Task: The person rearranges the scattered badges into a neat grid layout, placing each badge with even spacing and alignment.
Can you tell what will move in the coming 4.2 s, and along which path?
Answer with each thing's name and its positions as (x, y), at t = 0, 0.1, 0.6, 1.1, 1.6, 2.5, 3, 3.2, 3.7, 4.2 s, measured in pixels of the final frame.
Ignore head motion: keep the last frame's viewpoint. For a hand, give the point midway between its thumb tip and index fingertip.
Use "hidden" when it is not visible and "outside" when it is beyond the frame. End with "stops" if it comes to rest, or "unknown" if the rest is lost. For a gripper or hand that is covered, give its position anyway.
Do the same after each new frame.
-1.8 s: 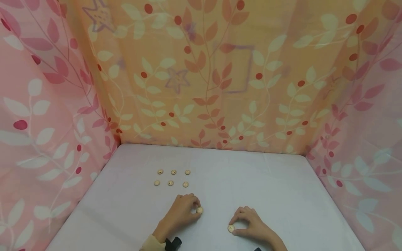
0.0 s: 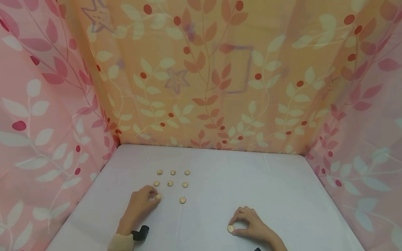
round cream badge: (231, 229) (230, 229) (231, 229) (230, 224) (216, 212) (195, 201) (183, 198) (179, 197) (171, 198) (169, 198)
right hand: (231, 230) (231, 230) (231, 230) (231, 226) (218, 214) (194, 203) (182, 200) (178, 200) (169, 199) (167, 199)

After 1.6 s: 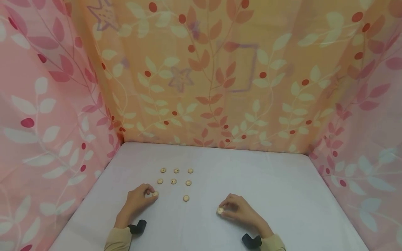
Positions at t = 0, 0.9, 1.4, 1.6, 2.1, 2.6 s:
round cream badge: (220, 211) (198, 199) (187, 196) (183, 195) (175, 196) (172, 196)
right hand: (221, 212) (198, 201) (186, 198) (182, 197) (173, 196) (171, 197)

